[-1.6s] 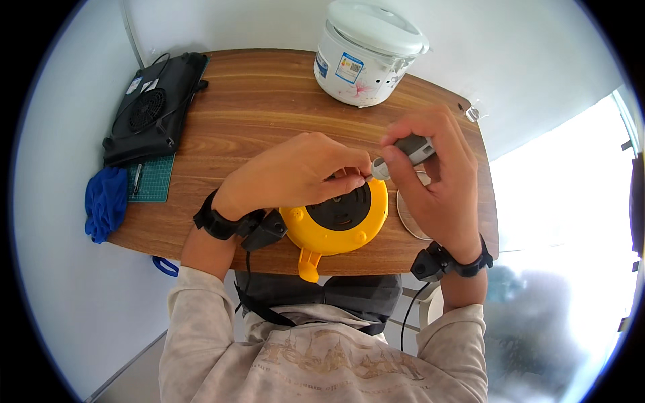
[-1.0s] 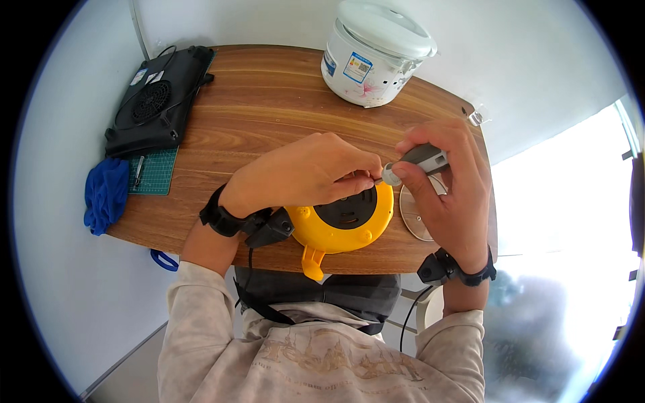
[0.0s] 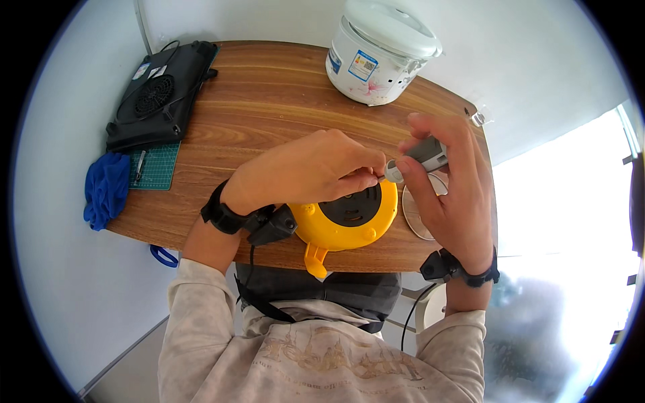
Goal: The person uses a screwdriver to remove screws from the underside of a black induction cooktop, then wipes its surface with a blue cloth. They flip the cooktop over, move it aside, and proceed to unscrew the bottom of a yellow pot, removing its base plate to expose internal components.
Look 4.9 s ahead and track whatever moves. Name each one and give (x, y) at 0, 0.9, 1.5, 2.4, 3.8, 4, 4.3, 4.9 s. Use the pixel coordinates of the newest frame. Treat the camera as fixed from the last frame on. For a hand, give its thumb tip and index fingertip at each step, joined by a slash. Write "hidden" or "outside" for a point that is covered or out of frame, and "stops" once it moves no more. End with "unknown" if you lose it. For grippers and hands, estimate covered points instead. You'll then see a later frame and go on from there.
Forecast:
grey and white screwdriver: (416, 160) (415, 159) (371, 152) (395, 129) hidden hidden hidden hidden
left hand: (373, 184)/(373, 177) (352, 179)/(361, 177) (332, 194)/(340, 185) (352, 210)/(348, 180) (320, 184)/(324, 177) (325, 189)/(328, 182) (336, 190)/(339, 185) (346, 189)/(348, 183)
right hand: (400, 162)/(412, 126) (391, 159)/(432, 138) (380, 167)/(418, 151) (387, 155)/(402, 133) (388, 172)/(400, 152) (364, 161)/(397, 143) (372, 230)/(416, 152) (392, 162)/(419, 135)

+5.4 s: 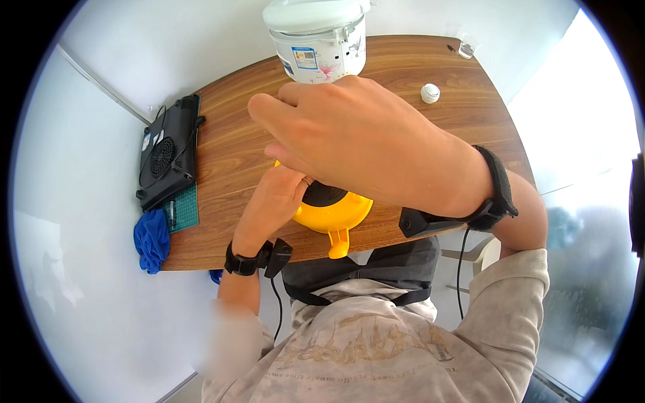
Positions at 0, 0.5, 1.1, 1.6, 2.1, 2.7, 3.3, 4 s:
grey and white screwdriver: hidden hidden hidden hidden hidden (290, 140) (294, 127) (300, 111)
left hand: (308, 176)/(314, 169) (305, 179)/(311, 170) (312, 173)/(316, 164) (313, 173)/(318, 167) (310, 176)/(312, 170) (312, 178)/(312, 168) (318, 172)/(319, 163) (324, 174)/(322, 170)
right hand: (296, 152)/(303, 126) (295, 169)/(302, 138) (308, 141)/(312, 115) (312, 131)/(307, 113) (301, 142)/(305, 114) (296, 156)/(310, 134) (301, 140)/(303, 112) (281, 126)/(284, 84)

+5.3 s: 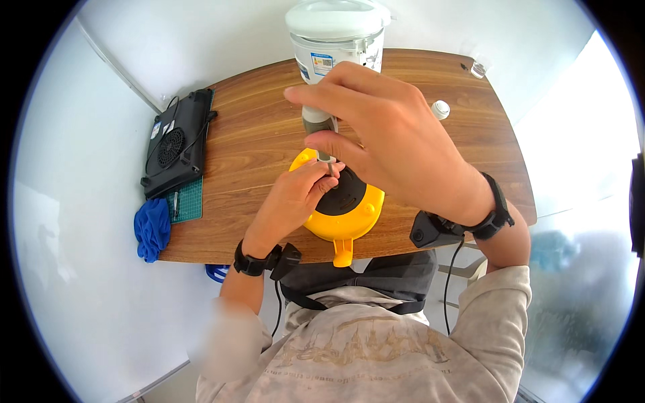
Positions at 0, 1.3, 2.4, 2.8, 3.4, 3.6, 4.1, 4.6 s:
right hand: (317, 137)/(319, 110) (324, 143)/(311, 100) (335, 139)/(319, 109) (317, 139)/(314, 90) (318, 136)/(318, 102) (325, 137)/(315, 106) (331, 136)/(306, 111) (332, 143)/(310, 113)

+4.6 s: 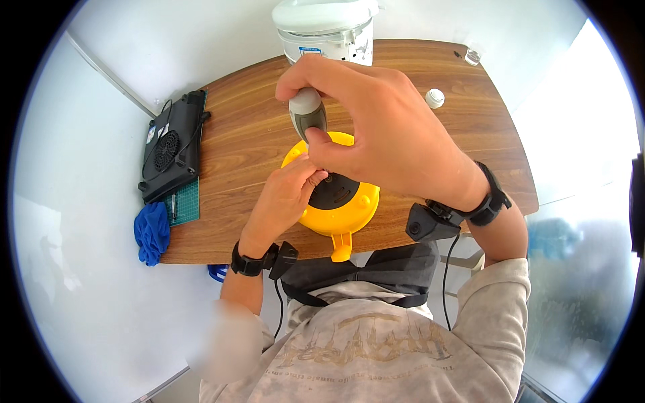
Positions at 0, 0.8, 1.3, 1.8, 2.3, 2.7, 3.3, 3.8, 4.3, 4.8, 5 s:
right hand: (317, 135)/(292, 105) (319, 133)/(296, 94) (311, 129)/(297, 94) (313, 117)/(309, 87) (306, 142)/(308, 90) (316, 128)/(302, 94) (324, 120)/(301, 89) (325, 120)/(302, 98) (317, 127)/(299, 90) (310, 135)/(290, 103) (311, 127)/(286, 103)

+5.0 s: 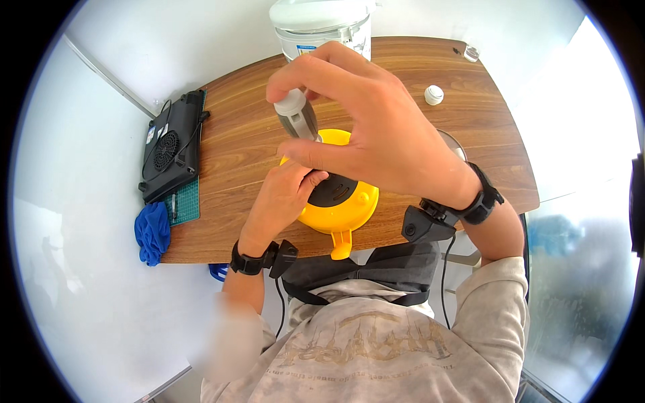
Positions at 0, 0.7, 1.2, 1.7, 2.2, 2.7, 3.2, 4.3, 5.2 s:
grey and white screwdriver: (299, 120) (306, 114) (309, 113) (304, 115) (307, 110) (309, 111) (307, 114) (313, 110) (312, 117)
left hand: (321, 176)/(318, 171) (296, 138)/(309, 121) (319, 144)/(318, 95) (319, 145)/(317, 93) (310, 149)/(312, 102) (318, 147)/(316, 115) (325, 150)/(322, 110) (318, 159)/(321, 137) (316, 153)/(320, 147)
right hand: (309, 124)/(283, 99) (311, 124)/(290, 96) (305, 130)/(291, 94) (314, 117)/(296, 95) (307, 121)/(300, 88) (304, 119)/(302, 84) (301, 126)/(295, 92) (313, 127)/(299, 75) (313, 135)/(276, 69)

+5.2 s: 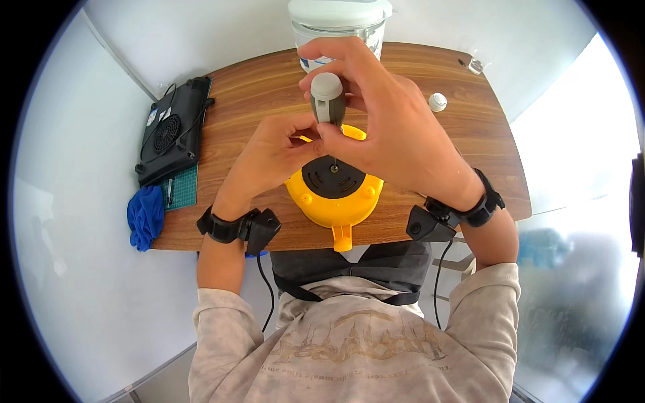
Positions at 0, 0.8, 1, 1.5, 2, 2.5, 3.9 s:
grey and white screwdriver: (329, 108) (331, 106) (325, 112) (333, 112) (341, 112) (352, 105) (359, 118)
left hand: (326, 144)/(330, 139) (325, 143)/(331, 136) (320, 144)/(327, 136) (329, 146)/(327, 138) (331, 145)/(332, 141) (339, 142)/(338, 138) (341, 154)/(343, 141)
right hand: (330, 123)/(306, 56) (331, 124)/(305, 75) (327, 127)/(297, 86) (340, 126)/(302, 84) (342, 126)/(311, 78) (323, 123)/(331, 54) (320, 141)/(341, 76)

